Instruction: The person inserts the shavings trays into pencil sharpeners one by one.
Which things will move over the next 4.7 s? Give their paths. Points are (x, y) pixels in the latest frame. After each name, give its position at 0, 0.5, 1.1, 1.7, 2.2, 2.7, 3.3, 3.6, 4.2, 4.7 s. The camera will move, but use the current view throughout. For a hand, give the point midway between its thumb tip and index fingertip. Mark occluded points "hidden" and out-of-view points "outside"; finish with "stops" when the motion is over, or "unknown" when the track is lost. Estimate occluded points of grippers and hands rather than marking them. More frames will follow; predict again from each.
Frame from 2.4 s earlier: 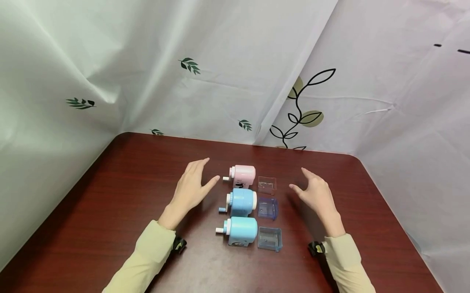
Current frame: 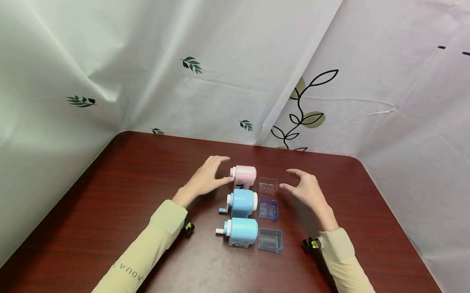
left hand: (227, 169) (229, 170) (234, 172) (237, 174) (240, 175) (242, 174) stops
right hand: (282, 179) (280, 179) (274, 182) (270, 185) stops

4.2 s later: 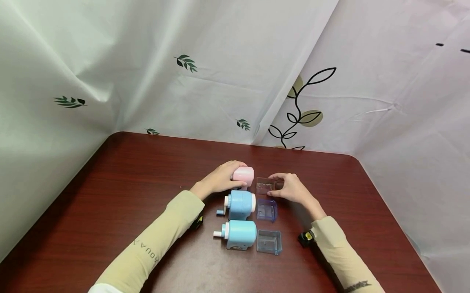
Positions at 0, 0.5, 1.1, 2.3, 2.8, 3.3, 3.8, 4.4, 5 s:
clear pinkish shavings tray: (265, 186) (265, 185) (260, 184) (255, 186) (253, 185) stops
right hand: (266, 188) (266, 187) (261, 185) (255, 184) (252, 184) (251, 184) stops

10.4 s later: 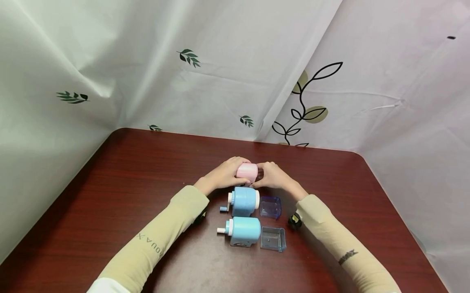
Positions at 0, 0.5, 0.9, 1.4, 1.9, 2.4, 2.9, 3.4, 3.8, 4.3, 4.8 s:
left hand: (246, 173) (247, 174) (248, 172) (248, 172) (248, 172) (248, 172) (247, 171) (250, 167) (251, 175) (248, 184) (247, 192)
right hand: (248, 181) (248, 182) (252, 182) (249, 181) (250, 181) (249, 181) (253, 179) (259, 176) (264, 178) (266, 186) (265, 193)

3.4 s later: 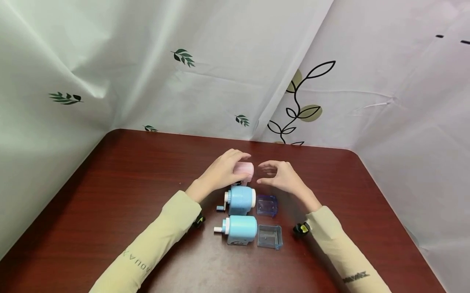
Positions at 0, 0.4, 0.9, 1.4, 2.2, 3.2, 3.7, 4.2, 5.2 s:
translucent purple shavings tray: (267, 205) (267, 205) (267, 205) (267, 205) (267, 205) (266, 205) (266, 205) (262, 205) (257, 206)
left hand: (246, 166) (247, 174) (244, 183) (243, 190) (243, 199) stops
right hand: (255, 175) (260, 177) (262, 184) (261, 191) (263, 202) (264, 208) (264, 208) (260, 208) (251, 207)

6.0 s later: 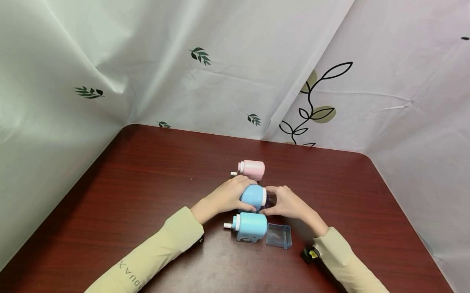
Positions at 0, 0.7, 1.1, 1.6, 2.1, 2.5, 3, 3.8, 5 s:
right hand: (256, 206) (260, 204) (262, 205) (259, 205) (257, 205) (257, 205) (256, 207) (255, 207) (267, 200)

